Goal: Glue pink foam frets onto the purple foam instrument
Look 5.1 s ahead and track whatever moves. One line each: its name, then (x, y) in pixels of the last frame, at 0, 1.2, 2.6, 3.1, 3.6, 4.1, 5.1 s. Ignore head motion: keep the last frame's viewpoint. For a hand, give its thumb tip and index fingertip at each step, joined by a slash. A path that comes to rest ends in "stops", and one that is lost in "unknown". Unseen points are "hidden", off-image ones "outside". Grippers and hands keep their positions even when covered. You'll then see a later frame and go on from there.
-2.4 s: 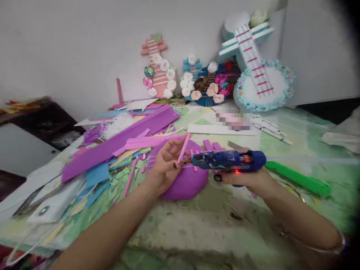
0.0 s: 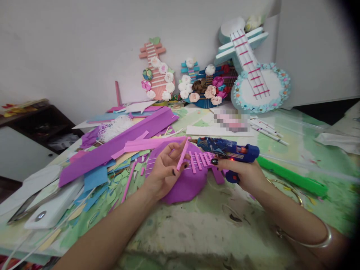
blue hot glue gun: (229, 150) (250, 137) (248, 137) (248, 137) (249, 137) (249, 136) (295, 118)
short pink foam strip: (183, 154) (185, 162) stops
left hand: (183, 172)/(179, 149) (189, 176)/(183, 156) (187, 174)/(182, 156) (188, 175)/(185, 159) (189, 174)/(187, 163) (187, 172)/(188, 161) (181, 188)/(189, 176)
right hand: (213, 161)/(216, 158) (228, 149)/(231, 150) (226, 150)/(229, 151) (226, 151)/(229, 151) (227, 151)/(229, 151) (227, 150)/(229, 150) (260, 128)/(262, 125)

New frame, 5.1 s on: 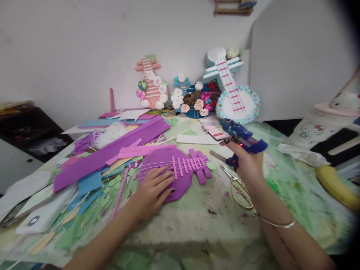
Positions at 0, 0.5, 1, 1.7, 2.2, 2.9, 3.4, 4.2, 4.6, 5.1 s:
blue hot glue gun: (242, 137) (272, 162) (278, 167) stops
long pink foam strip: (121, 192) (121, 192) (121, 192) (116, 182) (160, 167) (165, 168) stops
gold-handled scissors: (237, 187) (237, 187) (237, 187) (236, 184) (237, 185) (241, 184) (237, 189) (221, 192) (209, 186) (208, 186)
right hand: (226, 142)/(229, 139) (285, 168)/(282, 165) (302, 172)/(283, 164) (239, 190)/(245, 190) (241, 192)/(244, 186) (239, 188)/(239, 180) (234, 191)/(232, 185) (214, 192)/(212, 191) (205, 189)/(203, 187) (205, 188)/(202, 186)

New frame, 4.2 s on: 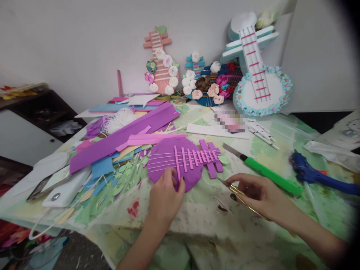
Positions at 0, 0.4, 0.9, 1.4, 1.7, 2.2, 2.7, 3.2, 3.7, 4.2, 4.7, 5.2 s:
long pink foam strip: (177, 161) (177, 161) (179, 160) (181, 160) (179, 160) (179, 160) (179, 162) (180, 162) (182, 157) (200, 162) (209, 167) (222, 170)
gold-handled scissors: (236, 192) (223, 184) (221, 183) (217, 182) (214, 180) (215, 180) (210, 177) (207, 175) (214, 178) (226, 198) (227, 204) (232, 207)
left hand: (179, 179)/(177, 177) (179, 185)/(178, 177) (180, 186)/(179, 171) (181, 185)/(181, 170) (182, 186)/(181, 170) (182, 187)/(180, 170) (182, 186)/(181, 171) (182, 186)/(181, 171) (184, 180)/(182, 178) (192, 181)/(192, 184) (199, 186)/(198, 190) (210, 188)/(208, 193)
right hand: (230, 191)/(225, 189) (220, 187)/(215, 183) (219, 186)/(215, 183) (216, 190)/(212, 184) (211, 187)/(209, 183) (210, 185)/(208, 182) (207, 180)/(206, 182) (203, 178)/(204, 180) (209, 184)/(204, 179) (223, 205)/(214, 193) (219, 215)/(216, 199) (224, 220)/(230, 220)

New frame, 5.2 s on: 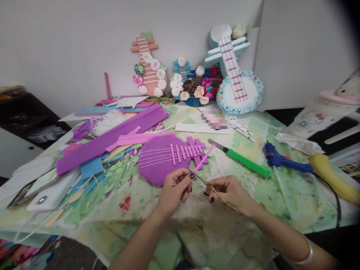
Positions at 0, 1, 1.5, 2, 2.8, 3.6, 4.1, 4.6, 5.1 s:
blue hot glue gun: (277, 158) (277, 158) (277, 158) (277, 158) hidden hidden (280, 157) (298, 134) (201, 141)
long pink foam strip: (204, 159) (209, 162) (209, 163) (192, 148) (192, 148) (190, 146) (189, 144) (181, 149) (182, 156)
gold-handled scissors: (213, 190) (216, 192) (215, 190) (228, 166) (242, 148) stops
left hand: (194, 175)/(193, 180) (200, 176)/(198, 182) (200, 176)/(199, 182) (166, 174)/(166, 173) (161, 147)/(159, 145) (198, 152)/(187, 144) (194, 153)/(186, 140) (186, 168)/(173, 147) (189, 175)/(178, 157)
right hand: (205, 199)/(212, 201) (209, 201)/(215, 206) (204, 198)/(212, 200) (224, 169)/(223, 166) (261, 150)/(258, 151) unknown

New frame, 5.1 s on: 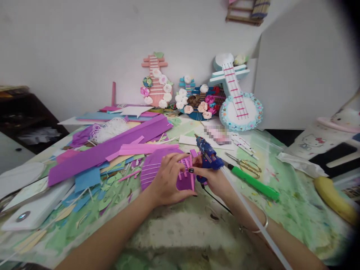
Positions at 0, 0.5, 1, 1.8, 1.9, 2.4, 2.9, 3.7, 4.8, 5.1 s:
blue hot glue gun: (209, 157) (212, 160) (218, 166) (215, 175) (211, 176) (207, 182) (205, 184) (208, 178) (215, 170) (215, 170)
long pink foam strip: (192, 173) (192, 177) (194, 180) (174, 165) (173, 165) (171, 164) (171, 164) (173, 167) (175, 172) (176, 172)
left hand: (196, 194)/(186, 173) (192, 197)/(188, 175) (191, 199)/(189, 177) (171, 185)/(161, 160) (169, 184)/(161, 159) (168, 185)/(160, 160) (168, 185)/(160, 160) (169, 190)/(163, 163) (170, 195)/(165, 167) (170, 196)/(165, 167)
right hand: (190, 169)/(197, 164) (192, 173)/(199, 167) (195, 175)/(201, 169) (198, 184)/(195, 181) (196, 188)/(194, 183) (201, 198)/(201, 193) (201, 200)/(204, 196) (201, 192)/(201, 187) (204, 180)/(205, 173) (205, 180)/(205, 173)

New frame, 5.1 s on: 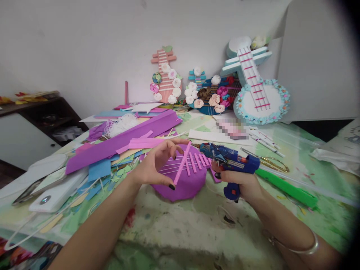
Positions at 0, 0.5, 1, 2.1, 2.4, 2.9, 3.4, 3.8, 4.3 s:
blue hot glue gun: (231, 160) (232, 160) (232, 161) (232, 159) (227, 166) (225, 172) (225, 173) (226, 166) (226, 174)
right hand: (218, 175)/(218, 168) (219, 176)/(221, 171) (219, 179)/(220, 172) (220, 176)/(220, 168) (217, 187)/(215, 178) (215, 192)/(220, 186) (214, 195)/(220, 190) (219, 186)/(214, 178) (215, 195)/(213, 187)

